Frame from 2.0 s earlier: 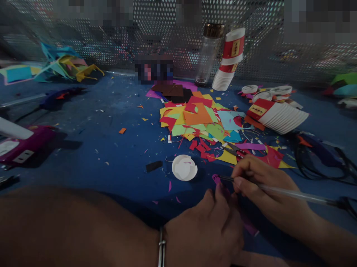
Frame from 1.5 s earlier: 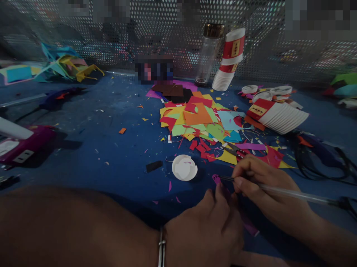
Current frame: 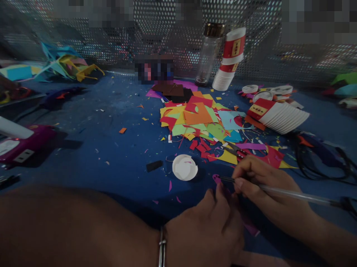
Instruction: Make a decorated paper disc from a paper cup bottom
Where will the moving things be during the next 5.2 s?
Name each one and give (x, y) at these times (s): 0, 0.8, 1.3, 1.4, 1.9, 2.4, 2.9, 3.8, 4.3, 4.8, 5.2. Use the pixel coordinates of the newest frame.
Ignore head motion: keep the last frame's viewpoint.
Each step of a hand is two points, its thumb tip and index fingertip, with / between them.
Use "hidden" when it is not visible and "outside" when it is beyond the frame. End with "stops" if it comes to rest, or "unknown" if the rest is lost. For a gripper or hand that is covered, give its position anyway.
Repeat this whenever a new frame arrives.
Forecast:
clear ballpoint pen: (280, 191) (284, 186) (282, 182) (282, 179) (276, 170) (282, 166) (283, 157) hidden hidden hidden hidden
purple paper strip with drawn face: (231, 199) (232, 199) (234, 201) (234, 201) (231, 200) (235, 209) (232, 204) (229, 153) (223, 141) (223, 138) (225, 134)
red-handled snips: (238, 152) (238, 152) (238, 152) (238, 152) (238, 152) (238, 152) (238, 152) (238, 152) (245, 153) (241, 152) (258, 147)
left hand: (236, 241)/(235, 213) (237, 242)/(238, 215) (234, 245)/(239, 215) (235, 248)/(242, 215) (229, 260)/(237, 213) (227, 193)/(220, 176) (222, 180)/(214, 172) (215, 145)/(219, 133) (211, 135)/(214, 129) (214, 137)/(216, 131) (214, 132)/(209, 133)
right hand: (234, 175)/(236, 185) (238, 168)/(237, 175) (239, 165)/(238, 169) (241, 162)/(239, 165) (242, 158)/(240, 155) (245, 153)/(241, 151) (261, 148)/(254, 144) (255, 149)/(249, 147) (250, 156)/(246, 157) (247, 160)/(251, 165) (262, 152)/(258, 155)

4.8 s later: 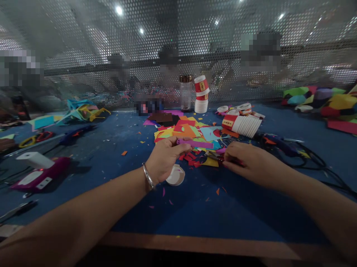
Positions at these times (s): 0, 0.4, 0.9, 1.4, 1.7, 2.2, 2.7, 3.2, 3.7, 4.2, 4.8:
purple paper strip with drawn face: (195, 144) (195, 141) (193, 140) (199, 142) (201, 144) (204, 147) (202, 145) (199, 144) (201, 146) (200, 146) (206, 161)
red-handled snips: (221, 156) (228, 149) (229, 146) (226, 145) (226, 145) (228, 146) (227, 144) (227, 147) (226, 147) (225, 147) (222, 154)
left hand: (191, 145)/(191, 141) (190, 141)/(186, 142) (189, 142)/(186, 142) (191, 145)/(191, 145) (193, 146)/(192, 146) (197, 147)/(191, 147) (192, 142)/(190, 144) (201, 146)/(192, 140) (201, 147)/(192, 141) (199, 149)/(191, 142) (197, 158)/(198, 155)
right hand: (223, 161)/(230, 165) (227, 150)/(229, 155) (225, 148)/(221, 147) (221, 149)/(222, 157) (220, 149)/(221, 157) (225, 148)/(225, 158) (224, 143)/(234, 159) (222, 146)/(234, 161) (223, 147)/(231, 162) (225, 147)/(226, 158) (220, 159)/(222, 158)

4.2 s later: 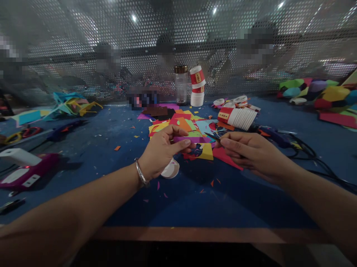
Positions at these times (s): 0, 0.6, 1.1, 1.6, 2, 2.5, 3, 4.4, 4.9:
purple paper strip with drawn face: (195, 139) (201, 154) (193, 150) (186, 145) (193, 145) (199, 151) (199, 152) (197, 159) (197, 159)
red-handled snips: (220, 139) (217, 147) (216, 146) (212, 149) (211, 153) (212, 158) (211, 158) (216, 154) (216, 154)
left hand: (194, 142)/(186, 135) (191, 151)/(192, 148) (194, 150)/(189, 138) (189, 142)/(185, 130) (195, 155)/(201, 140) (201, 161)/(210, 148) (201, 162)/(210, 149) (156, 135)/(158, 136) (146, 172)/(145, 170)
right hand: (219, 138)/(221, 151) (215, 151)/(217, 151) (209, 143)/(212, 151) (206, 151)/(207, 156) (207, 152)/(208, 160) (208, 156)/(209, 164) (206, 157)/(208, 165) (211, 157)/(214, 156) (212, 156)/(215, 154)

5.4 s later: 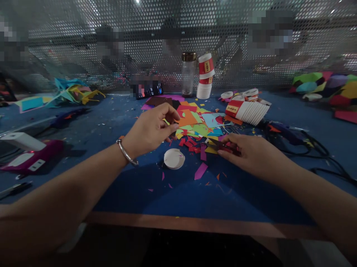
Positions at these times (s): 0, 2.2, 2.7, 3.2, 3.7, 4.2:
small black paper piece: (169, 123) (181, 125) (183, 125) (185, 127) (189, 129) (195, 135)
dark blue glue gun: (286, 133) hidden (322, 102) (298, 106) (264, 111) (242, 124)
left hand: (179, 127)/(177, 120) (184, 125)/(182, 120) (184, 130)/(184, 120) (186, 131)/(187, 120) (191, 137)/(191, 122) (197, 145)/(198, 131)

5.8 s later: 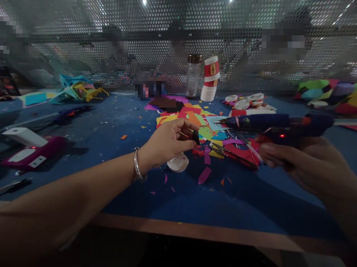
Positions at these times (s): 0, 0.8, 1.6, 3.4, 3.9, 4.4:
small black paper piece: (196, 137) (200, 141) (201, 143) (196, 133) (197, 134) (199, 140)
dark blue glue gun: hidden (253, 142) (255, 143) (346, 104) (308, 121) (283, 133)
left hand: (197, 147)/(198, 133) (201, 150)/(204, 137) (202, 151)/(204, 138) (198, 142)/(197, 126) (199, 144)/(198, 127) (198, 149)/(200, 131)
right hand: (255, 145)/(270, 154) (241, 154)/(255, 172) (248, 155)/(262, 173) (307, 116)/(319, 128) unknown

